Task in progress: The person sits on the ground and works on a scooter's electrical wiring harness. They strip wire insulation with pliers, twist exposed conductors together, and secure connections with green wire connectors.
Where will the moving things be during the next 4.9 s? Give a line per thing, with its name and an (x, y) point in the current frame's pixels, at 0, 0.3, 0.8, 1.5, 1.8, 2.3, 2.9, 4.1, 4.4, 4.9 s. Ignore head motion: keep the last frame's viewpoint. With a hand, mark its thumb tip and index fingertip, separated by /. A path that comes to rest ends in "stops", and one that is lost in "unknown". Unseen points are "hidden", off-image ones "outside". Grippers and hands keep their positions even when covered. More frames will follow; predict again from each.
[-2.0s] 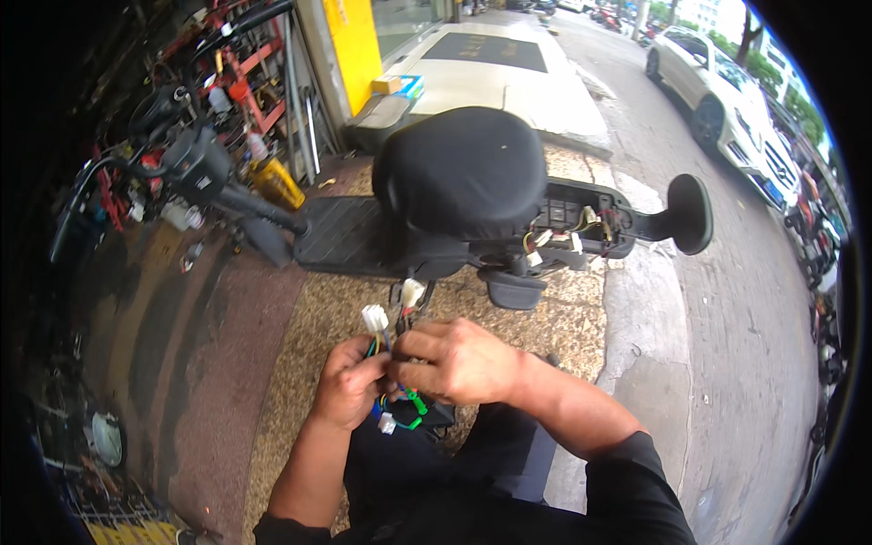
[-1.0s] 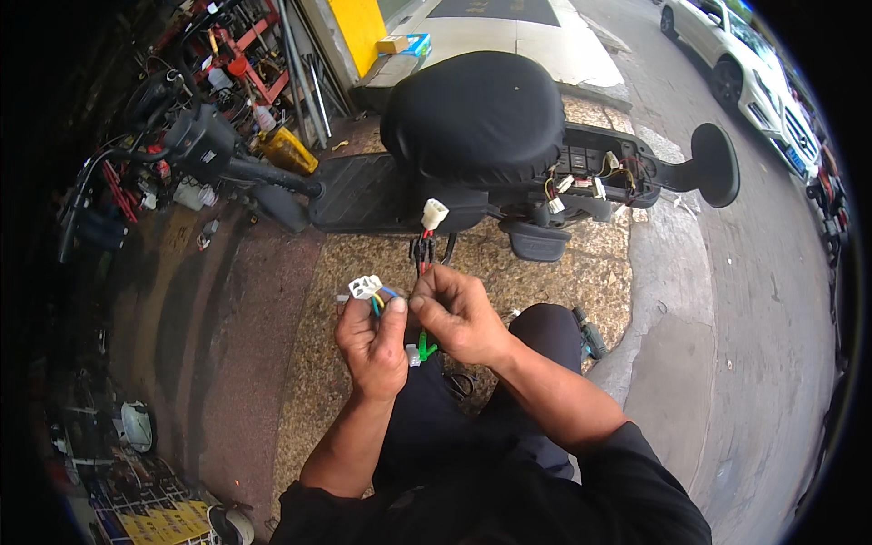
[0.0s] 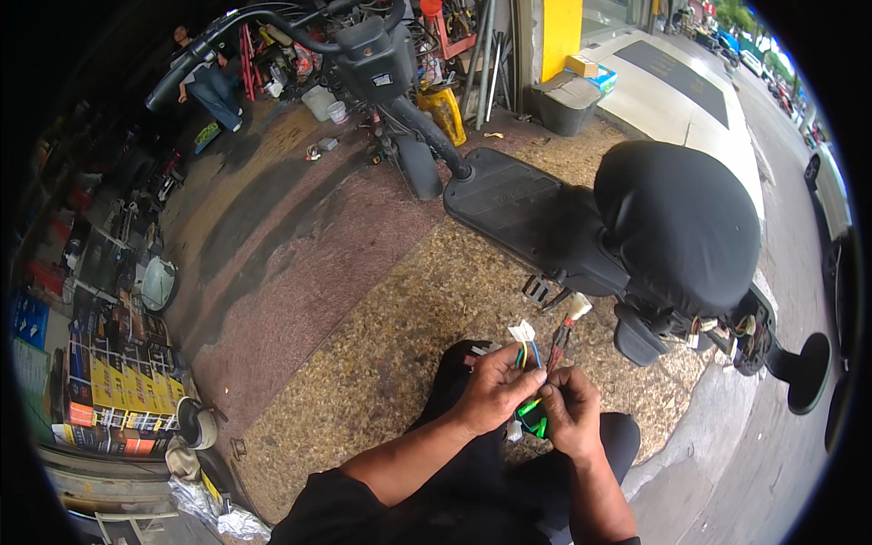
wiring harness with black controller box: (541, 379) (540, 359) (544, 340) (167, 200) (63, 218) (60, 196) (132, 99) (235, 12) (236, 5) outside
left hand: (540, 369)/(545, 364) (540, 352)/(537, 351) (545, 332)/(540, 334) (149, 240)/(167, 213) (51, 247)/(50, 233) (53, 209)/(60, 205) (131, 103)/(133, 102) (229, 15)/(229, 15) (234, 4)/(233, 6) outside
right hand: (540, 386)/(546, 389) (540, 371)/(546, 369) (541, 358)/(548, 349) (168, 196)/(167, 187) (72, 212)/(77, 207) (61, 200)/(60, 191) (129, 101)/(131, 97) outside outside outside

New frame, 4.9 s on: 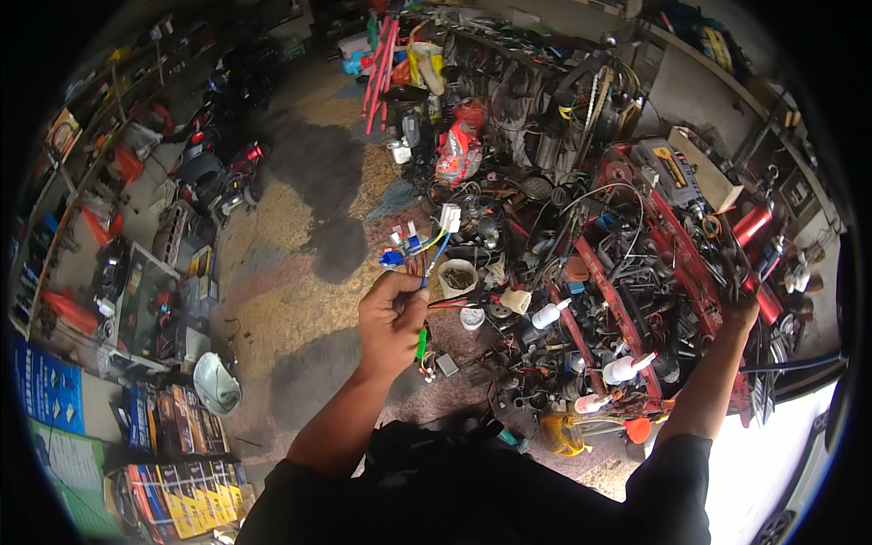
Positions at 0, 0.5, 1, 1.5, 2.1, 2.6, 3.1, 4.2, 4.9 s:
wiring harness with black controller box: (426, 290) (436, 288) (431, 294) (406, 283) (417, 274) (430, 282) (432, 289) (436, 282) (438, 278)
pliers with yellow and black handles: (743, 272) (751, 286) (517, 342) (451, 324) (447, 319) (459, 317) (470, 316) (482, 303) (477, 298)
left hand: (426, 294)/(423, 289) (430, 289)/(427, 290) (432, 289)/(429, 287) (410, 283)/(408, 281) (415, 281)/(412, 285) (428, 289)/(425, 290) (428, 286)/(430, 285) (429, 274)/(430, 269) (429, 261)/(428, 268)
right hand: (755, 274)/(742, 257) (740, 310)/(760, 310) (543, 399)/(527, 352) (458, 392)/(448, 352) (471, 379)/(461, 339) (477, 374)/(470, 344) (490, 370)/(477, 331) (493, 365)/(479, 332) (489, 359)/(479, 334)

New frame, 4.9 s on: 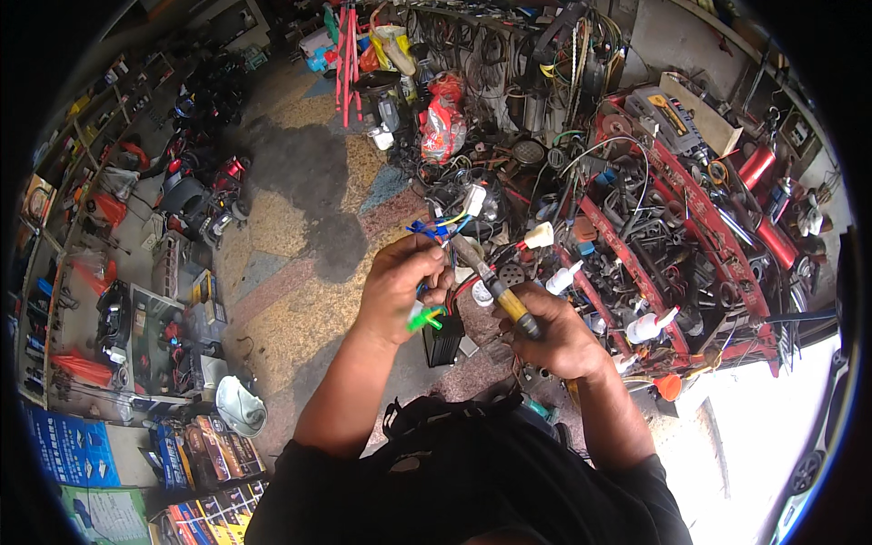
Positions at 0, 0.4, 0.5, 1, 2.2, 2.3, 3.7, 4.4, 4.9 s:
wiring harness with black controller box: (448, 270) (446, 267) (444, 263) (441, 266) (454, 294) (454, 294) (452, 284) (461, 293) (479, 295)
pliers with yellow and black handles: (497, 289) (492, 287) (492, 286) (497, 294) (507, 314) (508, 314) (515, 319) (515, 317) (524, 321)
left hand: (436, 253)/(436, 260) (440, 256)/(434, 260) (443, 257)/(437, 263) (443, 262)/(437, 270) (459, 284)/(451, 295) (459, 284)/(451, 295) (458, 295)/(453, 294) (465, 292)/(458, 304) (481, 292)/(475, 302)
right hand: (516, 347)/(502, 322) (514, 345)/(511, 330) (514, 346)/(510, 330) (514, 353)/(508, 334) (519, 358)/(507, 335) (520, 358)/(508, 335) (535, 376)/(518, 354) (527, 375)/(516, 352) (542, 368)/(531, 347)

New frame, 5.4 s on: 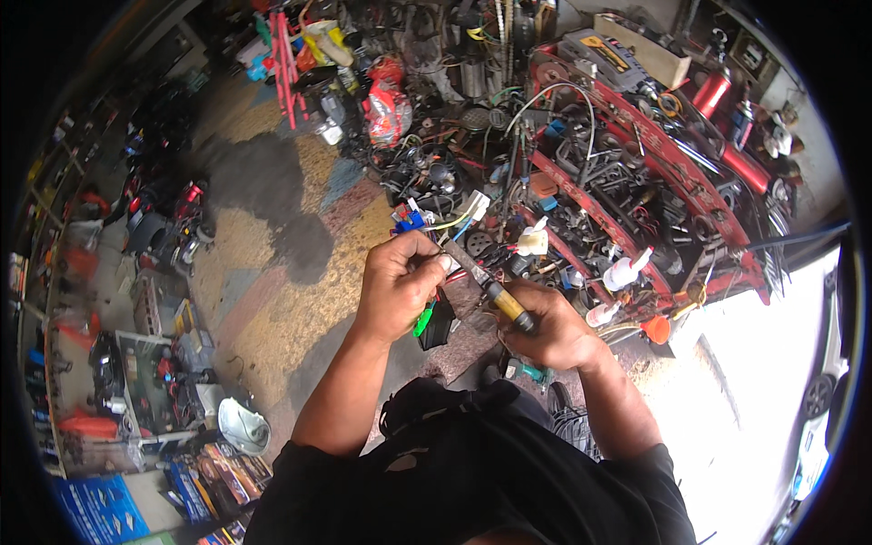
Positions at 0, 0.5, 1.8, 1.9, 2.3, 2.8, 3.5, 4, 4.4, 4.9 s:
wiring harness with black controller box: (443, 267) (441, 287) outside outside outside outside outside outside outside outside
pliers with yellow and black handles: (492, 289) (484, 334) outside outside outside outside outside outside outside outside
left hand: (444, 262)/(436, 270) (441, 295)/(436, 290) outside outside outside outside outside outside outside outside
right hand: (510, 334)/(503, 320) (485, 386)/(483, 367) outside outside outside outside outside outside outside outside

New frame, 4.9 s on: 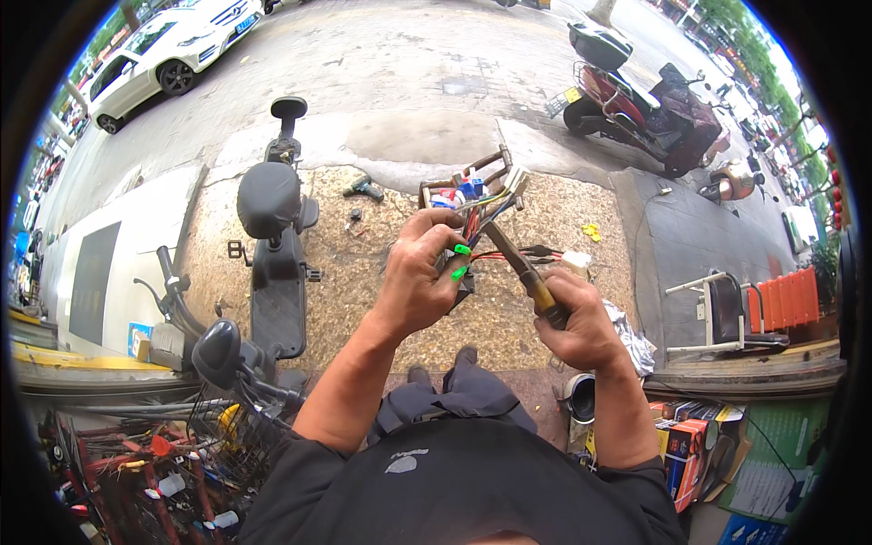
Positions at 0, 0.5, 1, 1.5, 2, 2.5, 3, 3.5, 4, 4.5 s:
wiring harness with black controller box: (466, 243) (465, 204) (484, 141) (432, 140) (377, 118) (395, 86) (408, 77) stops
pliers with yellow and black handles: (529, 277) (511, 221) (508, 125) (438, 121) (384, 103) (406, 76) (417, 70) stops
left hand: (461, 258)/(461, 247) (464, 199)/(462, 196) (478, 143)/(478, 139) (428, 128)/(426, 126) (375, 110)/(375, 108) (397, 83)/(392, 81) (403, 69)/(398, 70) (413, 78)/(414, 75) (409, 72)/(407, 73) (415, 76)/(412, 72)
right hand: (545, 319)/(546, 306) (529, 257)/(519, 237) (493, 154)/(496, 144) (428, 141)/(431, 136) (375, 119)/(383, 120) (398, 97)/(401, 93) (413, 92)/(412, 86) (418, 90)/(417, 83) (415, 89)/(413, 83) (424, 90)/(421, 86)

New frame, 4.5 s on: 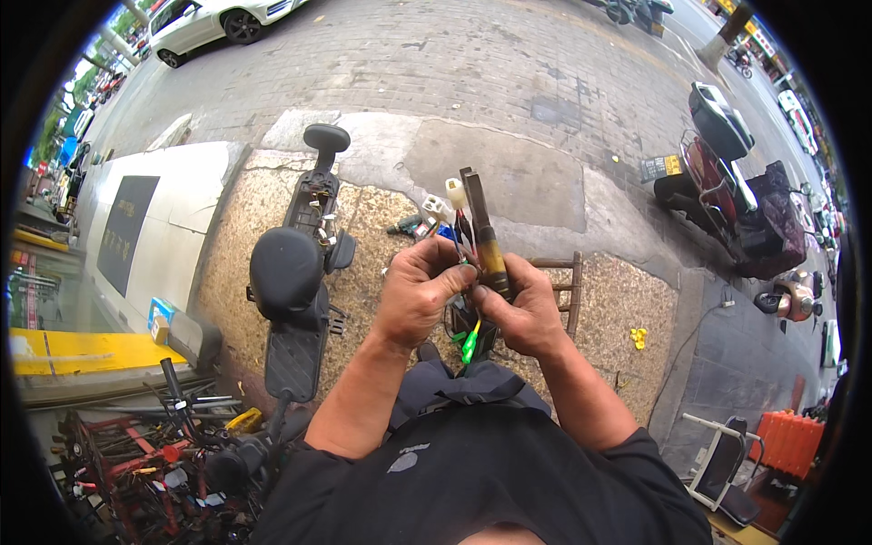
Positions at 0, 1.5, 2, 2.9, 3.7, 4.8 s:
wiring harness with black controller box: (462, 268) (443, 281) (443, 274) (434, 258) (436, 259) (421, 259)
pliers with yellow and black handles: (485, 236) (522, 292) (526, 291) (508, 290) (506, 289) (489, 298)
left hand: (470, 270)/(468, 261) (455, 294)/(453, 284) (456, 293)/(460, 281) (446, 266)/(439, 268) (452, 267)/(455, 264) (428, 266)/(429, 262)
right hand: (479, 291)/(478, 274) (566, 331)/(549, 312) (568, 325)/(548, 309) (551, 329)/(537, 308) (544, 331)/(529, 304) (526, 342)/(511, 315)

